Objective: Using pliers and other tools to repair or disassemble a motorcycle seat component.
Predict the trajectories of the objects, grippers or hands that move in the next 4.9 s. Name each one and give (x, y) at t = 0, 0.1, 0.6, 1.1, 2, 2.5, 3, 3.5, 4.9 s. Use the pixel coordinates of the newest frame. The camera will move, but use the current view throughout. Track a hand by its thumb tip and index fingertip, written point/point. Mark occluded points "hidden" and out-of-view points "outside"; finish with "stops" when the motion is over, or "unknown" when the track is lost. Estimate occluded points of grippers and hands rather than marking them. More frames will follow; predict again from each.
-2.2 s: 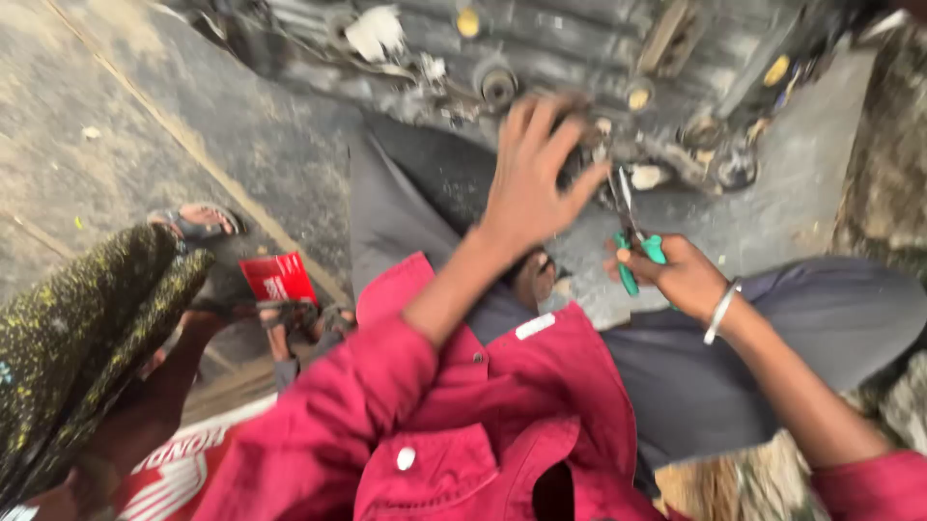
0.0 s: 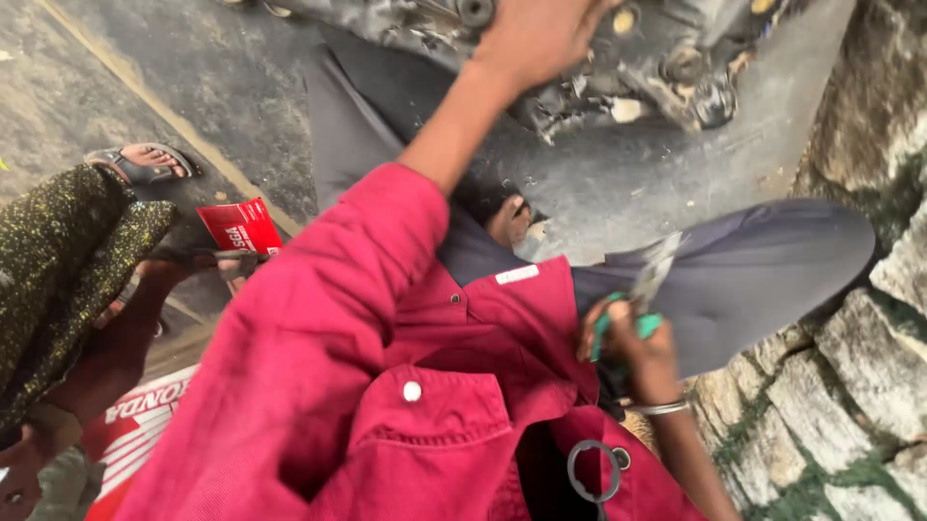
green-handled needle-nose pliers: (637, 301) (661, 286) (832, 125) (635, 230) (594, 173) (654, 169) (581, 228) (590, 220) (583, 239)
black motorcycle seat with torn cover: (550, 43) (490, 36) (476, 51) (507, 88) (555, 96) (529, 124) (515, 126) (514, 137) hidden
left hand: (606, 10)/outside (608, 8)/outside (585, 123)/(589, 99) (553, 205)/(544, 170) (528, 192)/(529, 156) (521, 184)/(514, 176) (522, 188)/(520, 180) (525, 200)/(515, 190) unknown
right hand: (614, 306)/(594, 320) (633, 297)/(609, 283) (785, 144)/(782, 98) (609, 248)/(590, 219) (585, 183)/(567, 160) (656, 201)/(682, 194) (632, 272)/(582, 261) (640, 255)/(589, 258) (558, 253)/(563, 270)

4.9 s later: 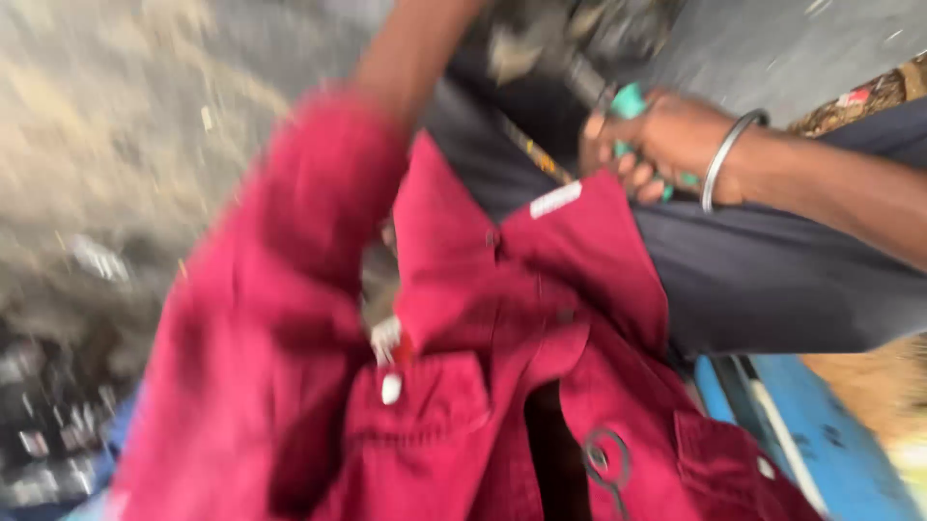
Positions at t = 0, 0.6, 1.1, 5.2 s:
green-handled needle-nose pliers: (616, 106) (566, 142) (569, 124) (597, 47)
right hand: (587, 139)/(601, 156) (556, 153)/(553, 180) (554, 164)/(550, 135) (607, 11)/(563, 61)

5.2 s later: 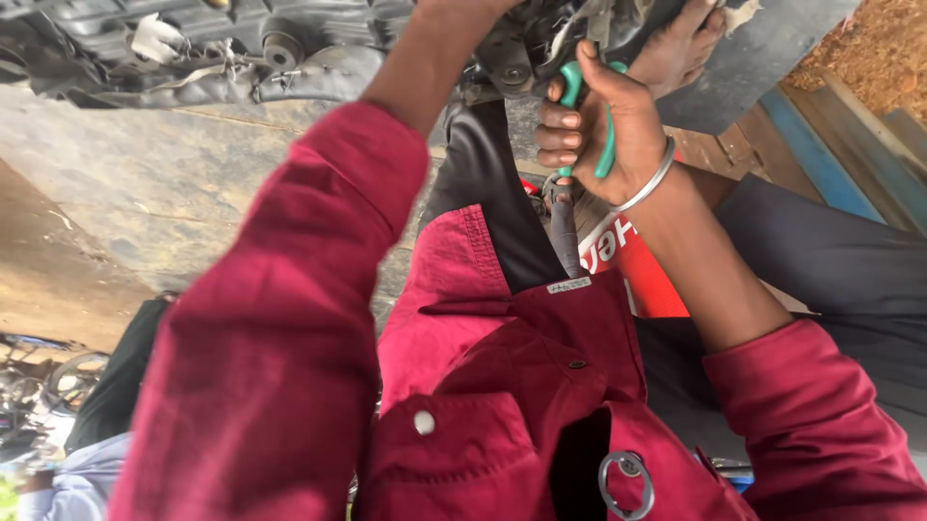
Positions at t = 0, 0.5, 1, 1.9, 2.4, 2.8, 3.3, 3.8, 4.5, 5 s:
green-handled needle-nose pliers: (591, 75) (624, 235) (656, 253) (642, 123) (604, 120) (589, 115) (578, 108) (560, 106) (582, 81) (583, 50)
black motorcycle seat with torn cover: hidden (334, 44) (316, 15) (337, 13) (335, 22) (348, 22) (361, 25) (321, 21) outside outside
right hand: (591, 41)/(562, 96) (614, 236)/(607, 259) (641, 287)/(601, 234) (626, 148)/(619, 149) (613, 139)/(584, 141) (574, 130)/(560, 126) (571, 104)/(557, 93) (594, 90)/(567, 124) (603, 77)/(554, 80) (595, 43)/(569, 56)

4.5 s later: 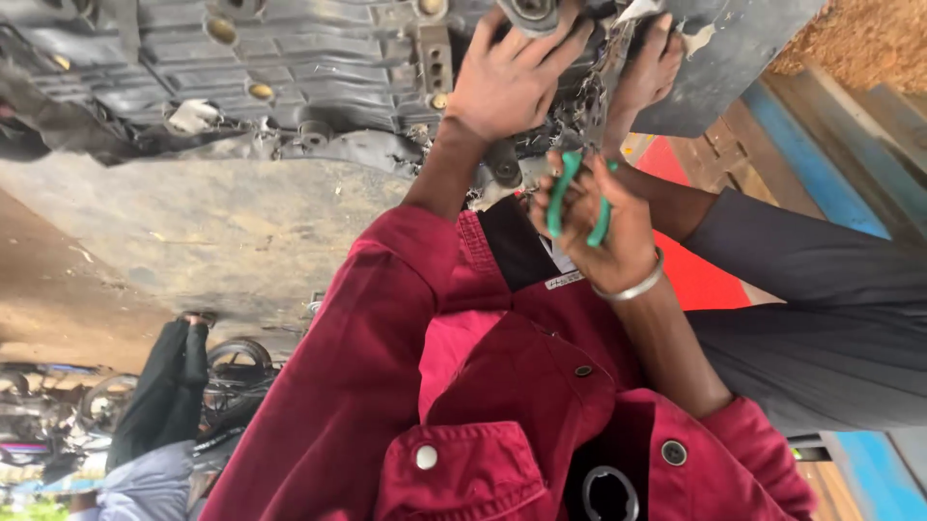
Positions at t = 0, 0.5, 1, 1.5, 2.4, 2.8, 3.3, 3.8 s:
green-handled needle-nose pliers: (587, 156) (585, 135) (613, 184) (687, 146) (619, 197) (626, 180) (644, 157) (818, 358)
black motorcycle seat with torn cover: (326, 72) (323, 74) (329, 74) (330, 99) (369, 66) (374, 64) (352, 53) (347, 49)
left hand: (549, 75)/(586, 20) (548, 66)/(584, 13) (538, 89)/(580, 44) (554, 65)/(546, 57) (608, 114)/(624, 107) (618, 101)/(628, 95) (610, 103)/(624, 98) (580, 112)/(603, 95)
right hand: (605, 153)/(561, 156) (595, 127)/(574, 144) (620, 185)/(611, 207) (691, 156)/(665, 171) (622, 221)/(590, 217) (634, 191)/(589, 190) (650, 161)/(620, 182) (668, 236)/(636, 239)

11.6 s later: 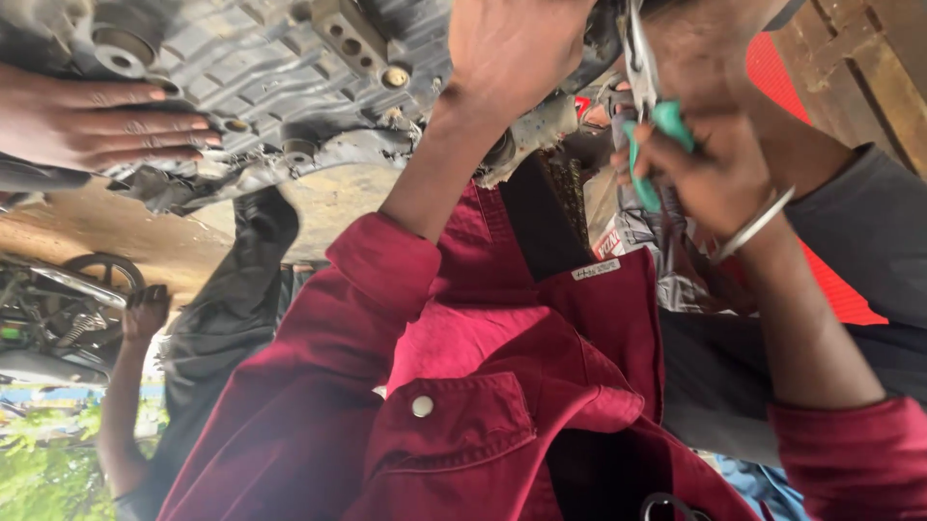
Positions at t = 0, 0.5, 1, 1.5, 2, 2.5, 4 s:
green-handled needle-nose pliers: (649, 113) (609, 94) (633, 128) (652, 115) (618, 118) (620, 120) (573, 125)
black motorcycle seat with torn cover: hidden (261, 81) (255, 84) (263, 85) (264, 87) (263, 51) (250, 13)
right hand: (638, 129)/(639, 166) (592, 91)/(582, 119) (609, 172)/(595, 165) (671, 169)/(641, 166) (644, 169)/(617, 177) (646, 161)/(618, 173) (566, 184)/(543, 174)

